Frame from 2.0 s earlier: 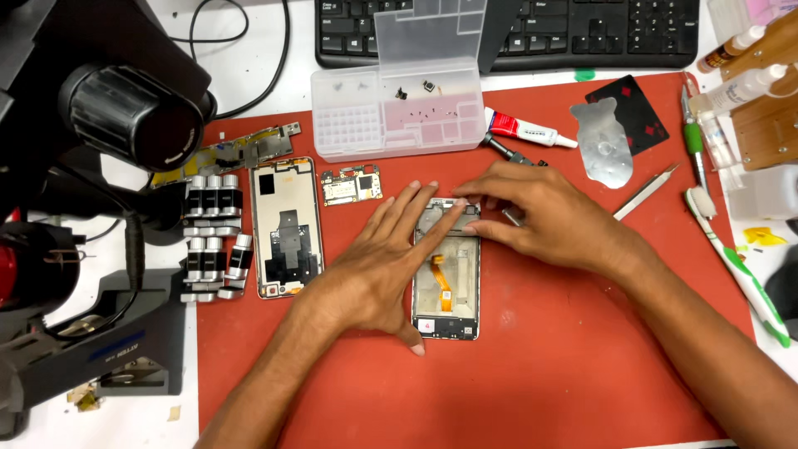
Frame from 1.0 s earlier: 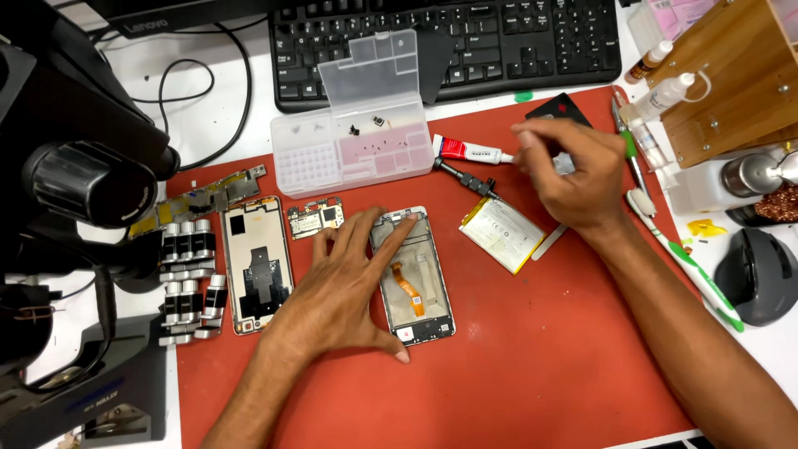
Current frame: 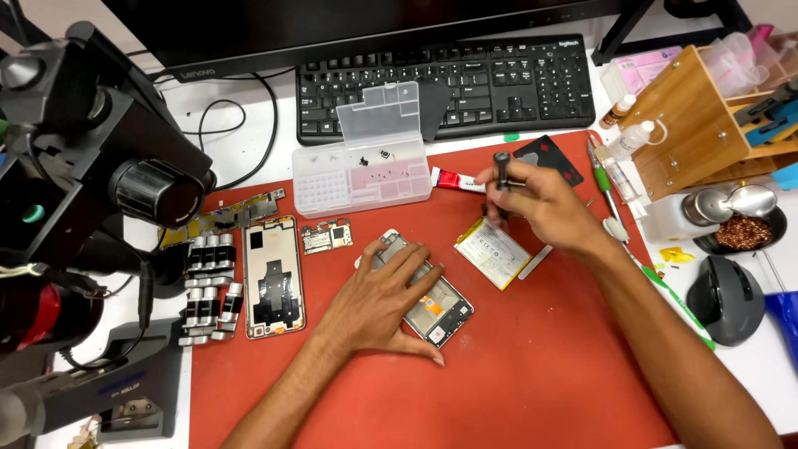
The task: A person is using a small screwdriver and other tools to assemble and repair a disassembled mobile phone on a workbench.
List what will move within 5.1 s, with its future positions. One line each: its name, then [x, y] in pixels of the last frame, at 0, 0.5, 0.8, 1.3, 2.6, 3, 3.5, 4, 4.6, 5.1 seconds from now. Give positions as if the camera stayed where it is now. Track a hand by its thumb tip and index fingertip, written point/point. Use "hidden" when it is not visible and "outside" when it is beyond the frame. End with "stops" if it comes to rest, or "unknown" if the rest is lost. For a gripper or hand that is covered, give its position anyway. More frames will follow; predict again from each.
phone frame with orange flex cable: [418, 289] [439, 307] [444, 318] [431, 327] [431, 327] [431, 327] [442, 308] [416, 279] stops
white phone battery with yellow edges: [493, 253] [483, 248] [488, 237] [364, 252] [277, 286] stops
small black precision screwdriver: [503, 185] [498, 227] [507, 216] [383, 229] [294, 280] [309, 254] [463, 158] [470, 195] [473, 217] [462, 226]
left hand: [442, 368]/[441, 274] [468, 355]/[441, 280] [483, 362]/[452, 294] [344, 270]/[322, 250] [213, 295]/[221, 285] [235, 301]/[243, 291] [451, 354]/[448, 265] [441, 309]/[422, 242] [437, 310]/[416, 251] [437, 310]/[415, 250]
right hand: [493, 193]/[479, 183] [479, 276]/[513, 231] [476, 269]/[514, 218] [371, 291]/[368, 225] [287, 306]/[276, 268] [295, 288]/[283, 245] [467, 150]/[466, 141] [455, 209]/[485, 171] [453, 234]/[483, 194] [446, 243]/[467, 208]

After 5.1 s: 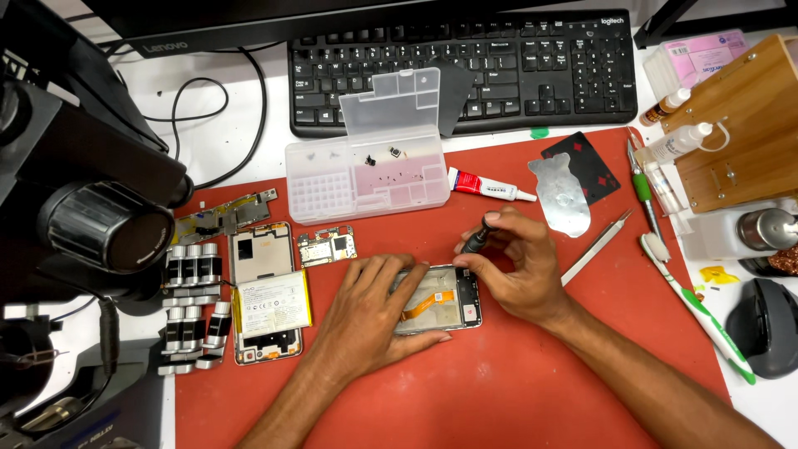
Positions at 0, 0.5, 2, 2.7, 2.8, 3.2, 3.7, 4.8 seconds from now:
small black precision screwdriver: [479, 238] [475, 244] [471, 254] [471, 250] [467, 256] [470, 248] [469, 249] [467, 256]
right hand: [461, 259]/[490, 223] [458, 266]/[489, 229] [448, 267]/[486, 245] [455, 264]/[485, 240] [463, 260]/[478, 248] [464, 260]/[467, 236] [464, 261]/[474, 232] [450, 276]/[463, 242]

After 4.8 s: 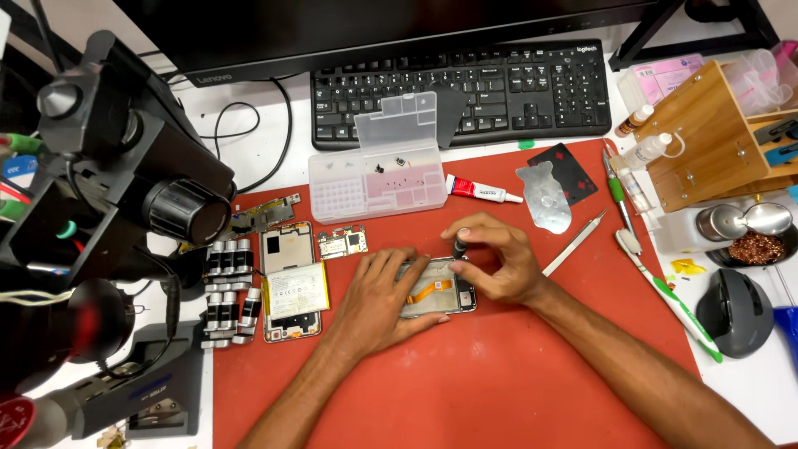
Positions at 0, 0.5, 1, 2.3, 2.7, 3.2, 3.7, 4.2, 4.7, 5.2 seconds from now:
left hand: [445, 320]/[430, 260] [446, 318]/[431, 258] [447, 317]/[429, 257] [441, 307]/[432, 250] [435, 243]/[437, 233] stops
right hand: [447, 263]/[457, 233] [452, 248]/[449, 234] [445, 265]/[460, 238] [445, 253]/[451, 224] [449, 246]/[457, 216] [449, 251]/[459, 218] [457, 249]/[467, 218] [454, 249]/[467, 209] [454, 250]/[468, 211] [453, 250]/[458, 219]

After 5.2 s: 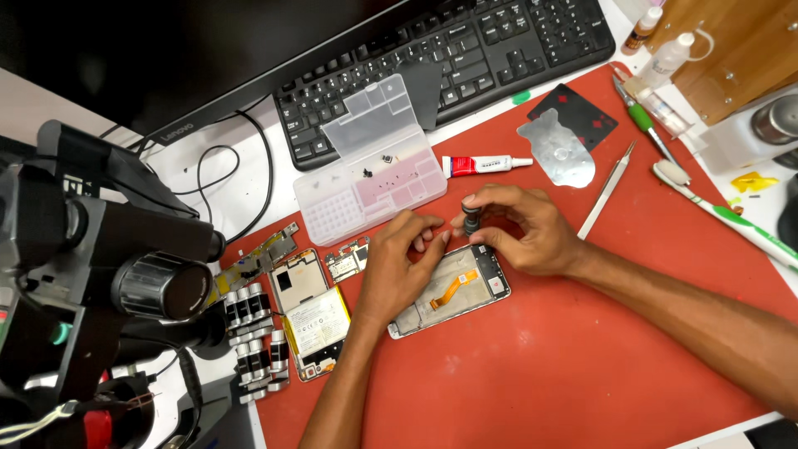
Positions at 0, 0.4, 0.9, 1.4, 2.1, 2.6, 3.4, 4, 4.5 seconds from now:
small black precision screwdriver: [471, 221] [471, 228] [471, 225] [472, 225] [468, 221] [467, 225] [471, 214] [482, 196] [487, 188]
left hand: [445, 237]/[444, 225] [445, 249]/[451, 237] [446, 240]/[449, 234] [446, 240]/[450, 233] [446, 239]/[448, 234] [450, 242]/[449, 233] [449, 246]/[448, 232] [454, 247]/[452, 241] [438, 230]/[438, 235]
right hand: [465, 236]/[462, 202] [462, 248]/[465, 216] [464, 243]/[466, 212] [460, 245]/[464, 214] [459, 234]/[451, 206] [460, 237]/[453, 212] [471, 225]/[463, 191] [476, 213]/[502, 169] [480, 206]/[510, 156]

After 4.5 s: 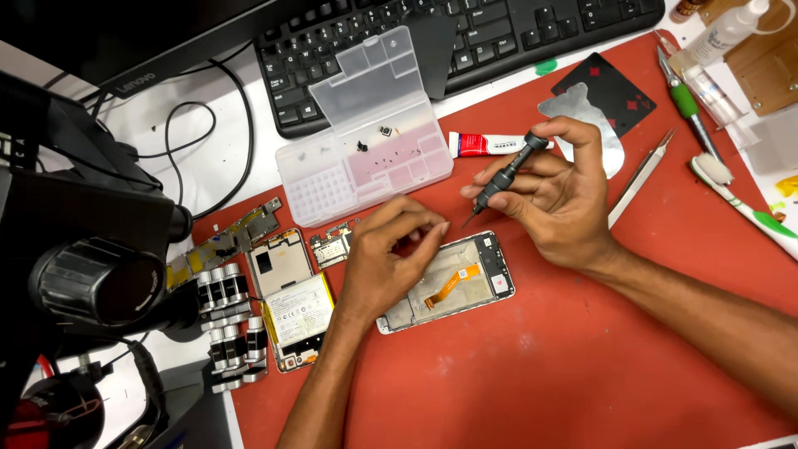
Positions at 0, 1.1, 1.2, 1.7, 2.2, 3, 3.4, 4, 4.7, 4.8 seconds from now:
small black precision screwdriver: [504, 178] [501, 189] [502, 199] [509, 193] [498, 212] [501, 215] [497, 225] [495, 222] [501, 212] [500, 214]
left hand: [443, 223]/[442, 230] [423, 218]/[420, 210] [457, 246]/[439, 227] [458, 250]/[456, 242] [449, 250]/[454, 245] stops
right hand: [492, 198]/[535, 143] [489, 214]/[515, 157] [489, 223]/[515, 176] [491, 218]/[520, 169] [483, 230]/[503, 189] [490, 237]/[506, 202] [484, 243]/[499, 215] [498, 226]/[492, 212] [493, 233]/[506, 199] [495, 227]/[503, 201]

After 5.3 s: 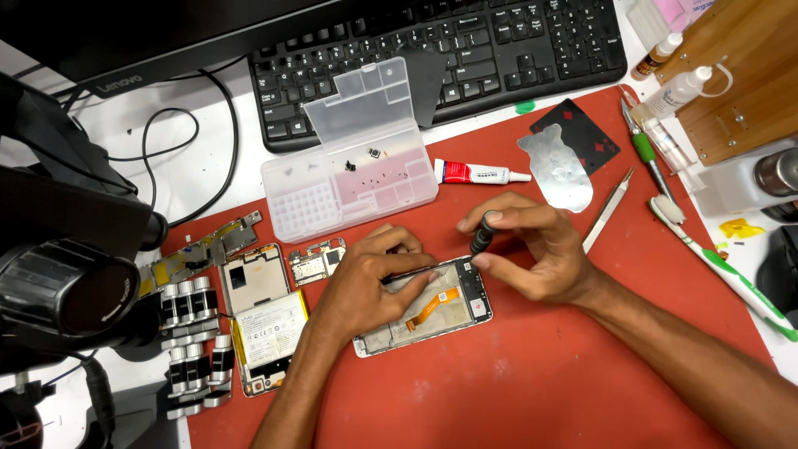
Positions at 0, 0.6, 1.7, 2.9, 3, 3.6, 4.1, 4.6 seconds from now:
left hand: [433, 274]/[438, 267] [437, 273]/[453, 244] stops
right hand: [477, 260]/[489, 220] [470, 259]/[488, 227] [470, 256]/[484, 225] [472, 255]/[489, 223] [475, 248]/[485, 218] [486, 277]/[484, 229] [471, 258]/[498, 226] [478, 244]/[473, 228]

